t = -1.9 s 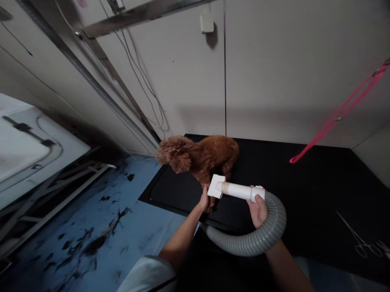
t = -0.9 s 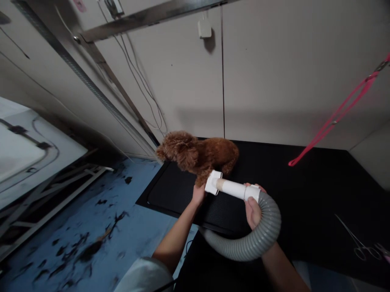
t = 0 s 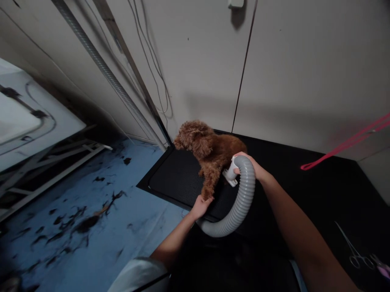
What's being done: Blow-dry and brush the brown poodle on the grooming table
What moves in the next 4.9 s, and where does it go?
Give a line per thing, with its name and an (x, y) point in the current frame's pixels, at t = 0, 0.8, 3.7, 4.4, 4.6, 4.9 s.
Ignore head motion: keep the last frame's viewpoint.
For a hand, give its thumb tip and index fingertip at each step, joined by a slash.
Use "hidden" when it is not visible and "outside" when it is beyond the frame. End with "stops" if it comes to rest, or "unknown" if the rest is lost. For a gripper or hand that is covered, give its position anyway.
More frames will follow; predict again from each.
white dryer nozzle with gray hose: (235, 165) (249, 174) (238, 230) (265, 210) (273, 225) (261, 252)
brown poodle: (212, 151) (209, 153) hidden (226, 158) (230, 158) (230, 138)
right hand: (234, 170)/(233, 159) (245, 182)/(253, 168) (243, 248)/(241, 248) (274, 223)/(286, 213) (278, 245)/(295, 233) (263, 278)/(280, 272)

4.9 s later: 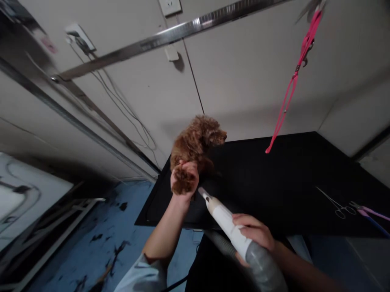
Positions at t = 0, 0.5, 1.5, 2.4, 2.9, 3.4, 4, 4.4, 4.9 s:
white dryer nozzle with gray hose: (230, 226) (192, 208) (179, 207) (201, 175) (202, 170) (199, 173) (194, 173) (200, 175) (196, 177)
brown poodle: (191, 149) (167, 127) (156, 142) (148, 144) (138, 149) (132, 150) (123, 155) (113, 158) (112, 159)
left hand: (184, 163)/(182, 167) (145, 123)/(141, 128) (122, 154)/(119, 169) (106, 160)/(107, 169) (90, 160)/(87, 170) (64, 152)/(59, 163) (54, 157)/(50, 169) (43, 165)/(43, 177) (45, 171)/(46, 183)
right hand: (239, 247)/(241, 234) (189, 245)/(185, 248) (176, 232)/(173, 235) (206, 183)/(215, 171) (212, 169)/(210, 168) (209, 172)/(208, 171) (206, 172)/(204, 171) (211, 175)/(209, 173) (209, 177)/(208, 172)

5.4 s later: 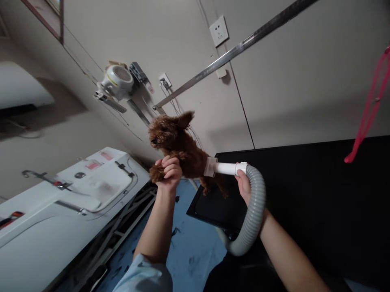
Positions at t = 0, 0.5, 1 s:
white dryer nozzle with gray hose: (228, 189) (216, 202) (209, 202)
left hand: (164, 158)/(162, 167) (174, 167)/(175, 179) (174, 175)/(174, 188)

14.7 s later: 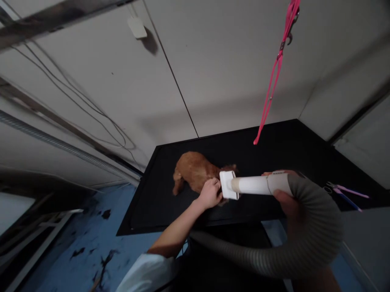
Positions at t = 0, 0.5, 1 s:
white dryer nozzle with gray hose: (260, 185) (274, 177) (259, 183)
brown poodle: (199, 173) (200, 162) (198, 166)
left hand: (225, 190)/(225, 185) (237, 166)/(233, 165) (218, 179)/(219, 183)
right hand: (277, 190)/(273, 178) (287, 181)/(287, 172) (272, 186)/(273, 178)

